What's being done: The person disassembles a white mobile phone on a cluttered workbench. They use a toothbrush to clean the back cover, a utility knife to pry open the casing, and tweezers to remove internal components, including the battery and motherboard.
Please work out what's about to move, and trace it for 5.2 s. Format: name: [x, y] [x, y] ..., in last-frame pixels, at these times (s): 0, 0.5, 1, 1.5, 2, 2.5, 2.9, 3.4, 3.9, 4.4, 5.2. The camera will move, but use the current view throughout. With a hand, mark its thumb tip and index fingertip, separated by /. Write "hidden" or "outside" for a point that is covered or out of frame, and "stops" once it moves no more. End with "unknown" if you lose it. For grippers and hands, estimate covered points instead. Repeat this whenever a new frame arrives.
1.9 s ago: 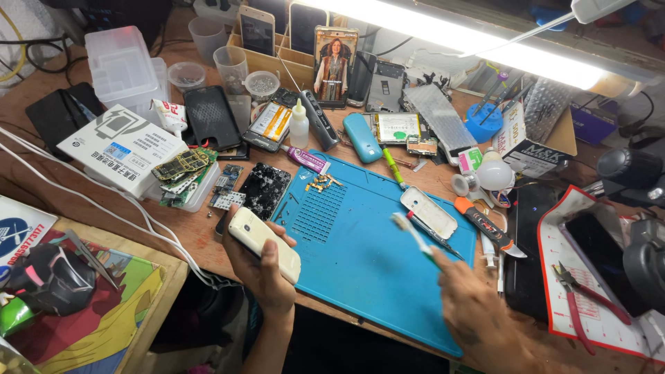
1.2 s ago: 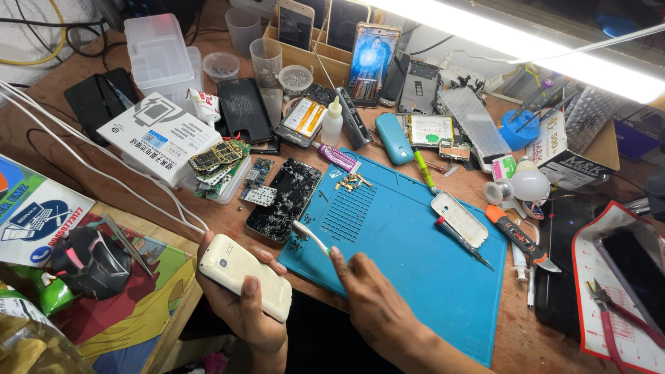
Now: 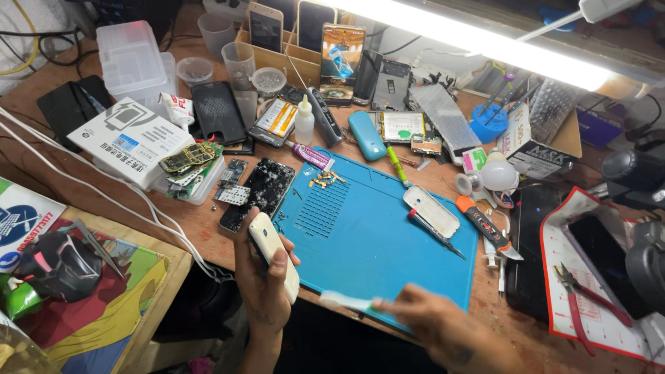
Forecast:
white mobile phone: [273, 257] [207, 271] [217, 279] [225, 277] [226, 274] [221, 271] [234, 261] [334, 243] [281, 246] [264, 246] [263, 247]
cream-white phone back cover: [274, 257] [207, 271] [217, 279] [225, 277] [226, 274] [221, 271] [234, 261] [336, 243] [282, 246] [264, 246] [263, 247]
white and green toothbrush: [372, 305] [425, 245] [399, 283] [452, 228] [410, 286] [411, 326] [432, 316] [389, 272] [372, 264] [378, 250] [358, 320]
red-capped precision screwdriver: [434, 233] [434, 233] [434, 233] [450, 215] [459, 218] stops
small worn white phone shell: [431, 211] [431, 211] [431, 211] [453, 189] stops
left hand: [280, 250]/[256, 209] [210, 273]/[178, 220] [213, 282]/[186, 219] [219, 282]/[195, 220] [220, 275]/[196, 216] [216, 276]/[191, 217] [229, 266]/[209, 212] [337, 226]/[330, 200] [264, 237]/[266, 198] [242, 238]/[245, 196] [241, 242]/[242, 194]
right hand: [415, 298]/[388, 271] [438, 287]/[420, 261] [423, 314]/[399, 284] [464, 259]/[454, 232] [430, 313]/[424, 295] [440, 335]/[418, 309] [444, 347]/[425, 322] [415, 289]/[397, 265] [407, 275]/[378, 256] [414, 264]/[390, 247] [387, 327]/[366, 304]

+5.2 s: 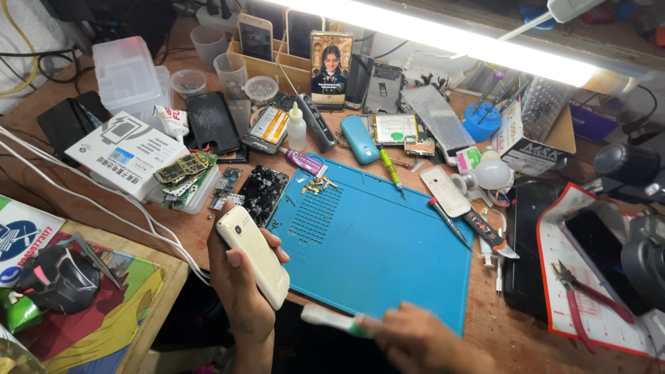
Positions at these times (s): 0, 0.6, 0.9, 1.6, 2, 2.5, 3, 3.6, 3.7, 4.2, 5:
white mobile phone: [253, 257] [283, 248] [328, 235] [344, 199] [341, 198] [345, 202] [344, 206] [369, 223] [365, 220] [360, 216] [354, 213]
cream-white phone back cover: [253, 257] [283, 248] [329, 235] [346, 199] [343, 198] [347, 202] [346, 206] [371, 222] [367, 219] [362, 216] [356, 213]
white and green toothbrush: [353, 325] [377, 261] [407, 229] [414, 224] stops
orange and black utility knife: [486, 230] [486, 230] [486, 230] [477, 222] [473, 218] [489, 205] [429, 245] [455, 257] [452, 257] [447, 264] [433, 278]
left hand: [230, 253]/[233, 205] [263, 237]/[271, 196] [312, 211]/[331, 193] [339, 187]/[323, 166] [343, 195]/[326, 176] [344, 198]/[331, 177] [341, 197]/[320, 169] [375, 216]/[354, 188] [368, 212]/[347, 187] [359, 208]/[345, 188] [358, 205]/[336, 189]
right hand: [383, 331]/[361, 309] [396, 287]/[384, 261] [413, 244]/[409, 227] [444, 226]/[452, 217] [466, 224]/[477, 208] [470, 216]/[495, 211] [423, 258]/[414, 249] [416, 254]/[407, 239] [414, 257]/[405, 241] [404, 263]/[395, 248] [393, 260]/[389, 238]

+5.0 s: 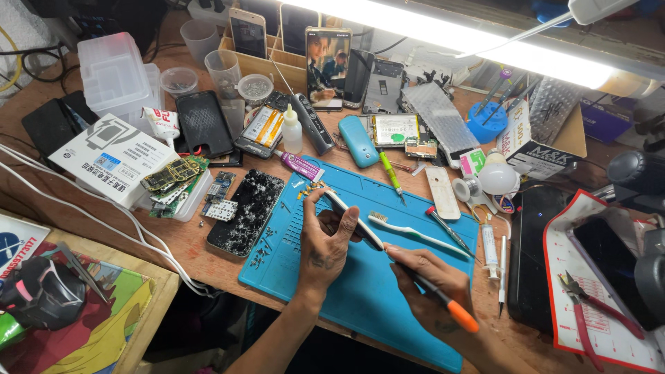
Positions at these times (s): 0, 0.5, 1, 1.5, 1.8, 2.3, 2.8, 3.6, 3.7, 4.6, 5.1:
white mobile phone: [353, 218] [357, 222] [358, 223] [362, 219] [363, 224] [365, 224] [372, 233] [383, 242] stops
cream-white phone back cover: [355, 218] [359, 221] [362, 221] [367, 214] [365, 220] [370, 219] [376, 231] [385, 240] [387, 241] [394, 231] hidden
orange and black utility knife: [434, 292] [445, 266] [409, 299] [428, 295] [444, 270] [423, 288] [444, 260] [453, 269] [454, 267] [460, 275] [424, 300]
left hand: [357, 210]/[334, 193] [362, 213]/[340, 190] [366, 216]/[339, 190] [367, 218]/[342, 189] [373, 226]/[341, 188] [379, 231]/[350, 193] [378, 236]/[355, 196] [392, 251]/[371, 197] [394, 251]/[372, 197] [403, 259]/[385, 203] [402, 253]/[383, 203]
right hand: [393, 268]/[389, 246] [404, 262]/[394, 247] [386, 267]/[383, 248] [397, 260]/[396, 244] [399, 260]/[395, 242] [390, 256]/[393, 238] [400, 254]/[393, 239] [403, 254]/[396, 240] [405, 255]/[398, 239] [409, 254]/[411, 234] [398, 257]/[401, 238]

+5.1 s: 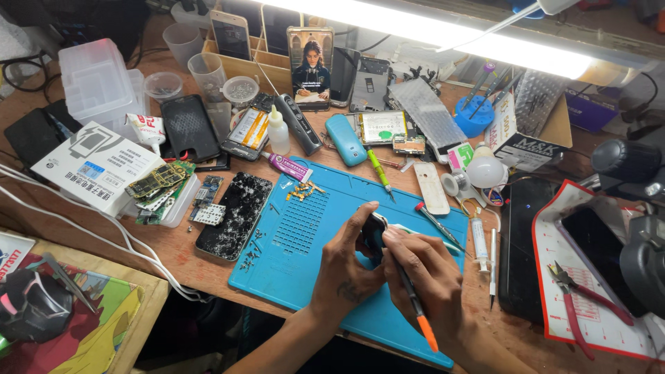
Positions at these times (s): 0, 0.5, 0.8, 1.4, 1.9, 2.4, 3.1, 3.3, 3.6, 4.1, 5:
white mobile phone: [373, 238] [374, 238] [371, 238] [358, 246] [330, 234] [325, 234] [328, 234] [332, 237] [340, 247] [345, 261] [343, 257]
cream-white phone back cover: hidden hidden hidden [395, 241] [378, 289] stops
orange and black utility knife: [412, 296] [437, 276] [440, 269] [446, 249] [425, 254] [477, 206] [447, 206] stops
red-capped precision screwdriver: [439, 225] [439, 225] [439, 225] [439, 225] [439, 225] [439, 225] [439, 225] [425, 221] [432, 226] [423, 237] [411, 213]
left hand: [392, 250]/[371, 200] [396, 246]/[369, 201] [392, 254]/[370, 201] [353, 244]/[353, 194] [306, 207]/[328, 186] [303, 212]/[327, 184] [309, 212]/[333, 188] [313, 214]/[339, 191] [326, 223]/[360, 205] [333, 231]/[374, 219] [327, 227]/[365, 210]
right hand: [388, 254]/[389, 235] [393, 240]/[398, 229] [392, 243]/[392, 230] [407, 231]/[407, 217] [391, 266]/[387, 257] [469, 218]/[482, 201] [440, 233]/[448, 222] [440, 231]/[443, 218] [439, 223]/[448, 213] [413, 262]/[417, 250] [427, 242]/[430, 236]

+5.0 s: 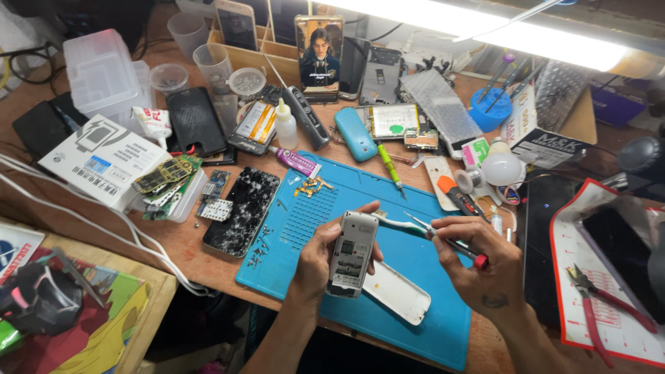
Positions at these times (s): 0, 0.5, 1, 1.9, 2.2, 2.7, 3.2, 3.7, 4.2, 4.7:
white mobile phone: [352, 255] [351, 245] [350, 246] [330, 225] [333, 224] [337, 224] [329, 223] [338, 226] stops
red-capped precision screwdriver: [452, 243] [416, 246] [404, 246] [388, 270] [389, 275] [376, 274] [384, 276] [387, 278] [392, 276] [389, 273]
left hand: [336, 223]/[375, 206] [332, 220]/[364, 197] [332, 220]/[365, 196] [308, 212]/[328, 179] [312, 213]/[332, 179] [322, 223]/[338, 184] [307, 218]/[326, 182] [322, 225]/[338, 188] stops
right hand: [439, 241]/[442, 235] [427, 253]/[430, 243] [422, 256]/[425, 244] [390, 278]/[389, 266] [385, 274]/[387, 266] [383, 270]/[388, 263] [382, 273]/[389, 267] [380, 274]/[389, 268] [385, 275]/[386, 262] [384, 276]/[392, 243]

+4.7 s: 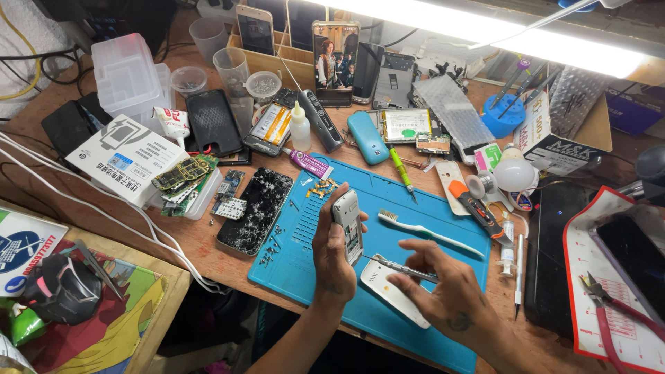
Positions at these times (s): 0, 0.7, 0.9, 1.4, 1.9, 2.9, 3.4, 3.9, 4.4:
white mobile phone: [348, 226] [345, 228] [343, 227] [342, 227] [323, 225] [317, 223] stops
red-capped precision screwdriver: [405, 270] [410, 271] [410, 272] [411, 271] [410, 268] [391, 271] [394, 267] [394, 270] [389, 270]
left hand: [332, 225]/[349, 189] [328, 226]/[344, 188] [324, 225]/[340, 188] [323, 224]/[338, 187] [296, 215]/[315, 186] [289, 215]/[317, 198] stops
right hand: [394, 280]/[403, 247] [401, 280]/[400, 268] [402, 279]/[401, 269] [401, 278]/[398, 269] [399, 276]/[398, 266] [388, 280]/[378, 259] [391, 275]/[384, 256] [389, 275]/[383, 258] [385, 279]/[379, 259]

